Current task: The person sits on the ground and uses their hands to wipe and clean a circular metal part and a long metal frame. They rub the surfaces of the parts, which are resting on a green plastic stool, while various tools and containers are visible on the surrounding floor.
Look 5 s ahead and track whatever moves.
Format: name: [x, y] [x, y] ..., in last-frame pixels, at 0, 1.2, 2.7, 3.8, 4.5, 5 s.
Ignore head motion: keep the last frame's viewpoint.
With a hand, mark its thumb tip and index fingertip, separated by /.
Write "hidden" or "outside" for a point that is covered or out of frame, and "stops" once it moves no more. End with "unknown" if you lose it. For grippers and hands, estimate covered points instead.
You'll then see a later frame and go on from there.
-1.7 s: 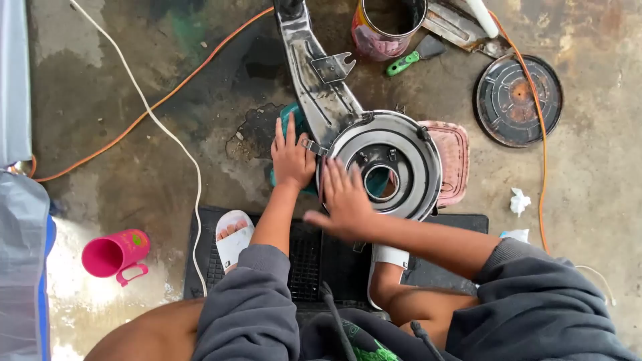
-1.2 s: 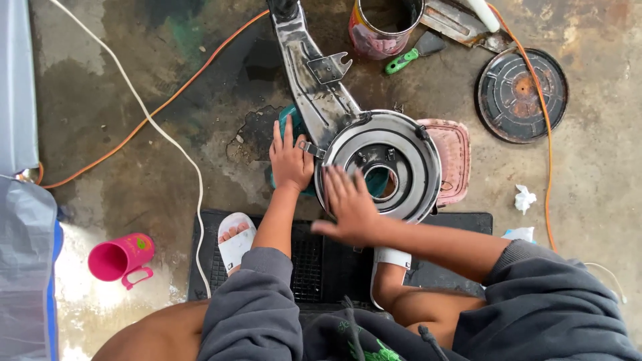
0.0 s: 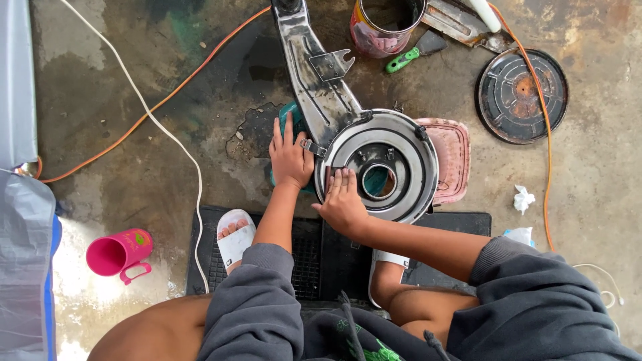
folded reddish-brown sandpaper: [332, 178] [331, 185] [334, 175] [339, 151] [344, 138] [330, 158]
right hand: [313, 202]/[332, 176] [310, 243]/[334, 182] [323, 228]/[336, 164] [319, 202]/[344, 144] [324, 183]/[348, 131] [309, 203]/[333, 148]

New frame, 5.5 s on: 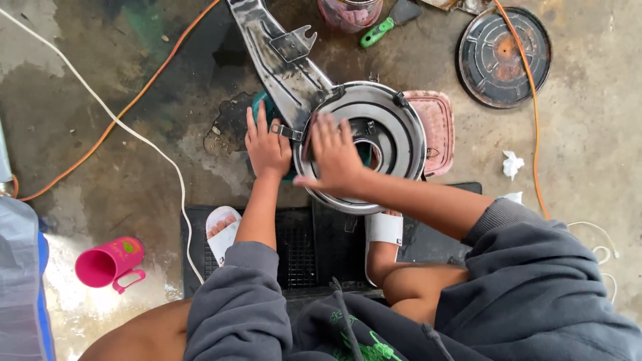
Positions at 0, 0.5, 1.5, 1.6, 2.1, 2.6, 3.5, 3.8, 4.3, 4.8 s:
folded reddish-brown sandpaper: [311, 135] [318, 121] [313, 132] [309, 135] [313, 128] [317, 113] [314, 115] [312, 117] [306, 136] [314, 116]
right hand: [296, 186]/[315, 125] [300, 163]/[325, 110] [294, 179]/[318, 122] [293, 182]/[314, 126] [294, 173]/[319, 120] [298, 153]/[326, 105] [299, 153]/[322, 106] [299, 156]/[320, 109] [293, 175]/[310, 124] [299, 156]/[322, 107]

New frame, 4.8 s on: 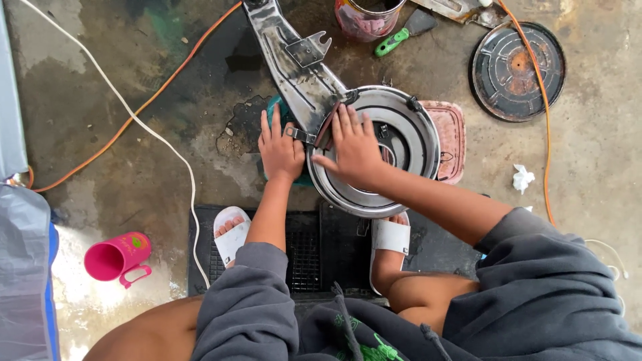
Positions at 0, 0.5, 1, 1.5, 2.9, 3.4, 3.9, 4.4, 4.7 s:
folded reddish-brown sandpaper: [329, 123] [321, 135] [324, 131] [326, 126] [324, 131] [326, 127] [318, 141] [329, 120] [328, 122]
right hand: [312, 161]/[337, 114] [303, 175]/[326, 125] [305, 172]/[330, 122] [306, 163]/[333, 117] [304, 168]/[330, 122] [308, 156]/[333, 115] [298, 182]/[324, 129] [307, 158]/[337, 111] [307, 161]/[334, 115]

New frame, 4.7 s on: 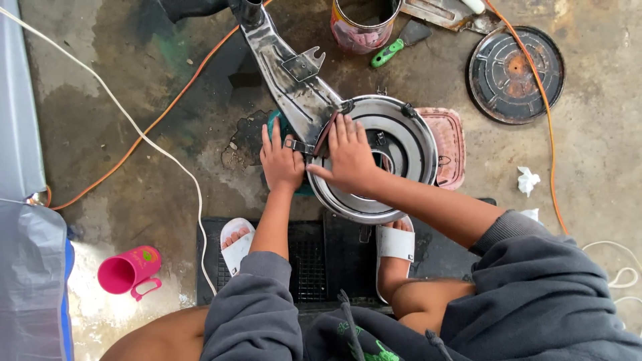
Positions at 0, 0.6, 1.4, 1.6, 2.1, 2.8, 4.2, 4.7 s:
folded reddish-brown sandpaper: [326, 133] [327, 131] [317, 150] [325, 134] [328, 134] [347, 122] [329, 135] [322, 152]
right hand: [306, 172]/[332, 126] [307, 164]/[335, 121] [300, 192]/[322, 138] [306, 172]/[332, 124] [308, 170]/[335, 124] [319, 154]/[355, 116] [317, 165]/[337, 128] [317, 173]/[325, 142]

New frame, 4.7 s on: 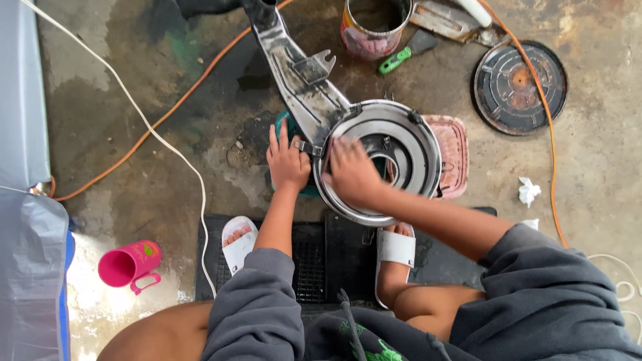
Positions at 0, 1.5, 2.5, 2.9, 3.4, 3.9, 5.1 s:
folded reddish-brown sandpaper: [328, 155] [332, 146] [337, 142] [337, 149] [345, 133] [332, 154] [334, 161]
right hand: [322, 176]/[331, 146] [331, 172]/[338, 139] [330, 166]/[342, 137] [334, 164]/[340, 142] [345, 148]/[354, 126] [335, 166]/[335, 146] [331, 185]/[338, 156]

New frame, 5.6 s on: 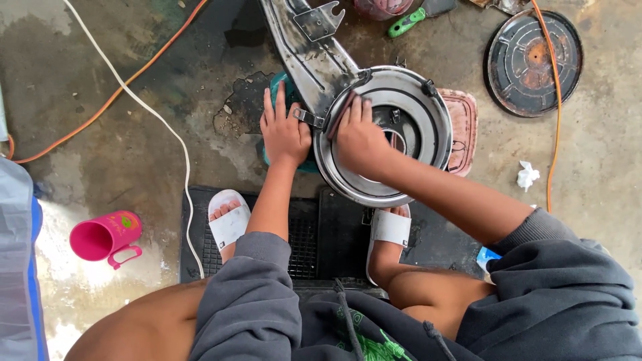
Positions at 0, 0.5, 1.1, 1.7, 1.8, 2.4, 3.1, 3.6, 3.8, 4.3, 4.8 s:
folded reddish-brown sandpaper: [341, 112] [341, 107] [340, 110] [349, 99] [342, 105] [335, 110] [338, 105] [336, 110] [334, 142] [359, 178] [339, 157]
right hand: [346, 136]/[350, 107] [346, 126]/[350, 103] [333, 137]/[341, 112] [338, 122]/[350, 99] [337, 129]/[342, 106] [335, 128]/[341, 107] [337, 128]/[345, 104] [349, 129]/[347, 100] [347, 165]/[331, 139] [362, 201]/[361, 182] [352, 183]/[336, 156]

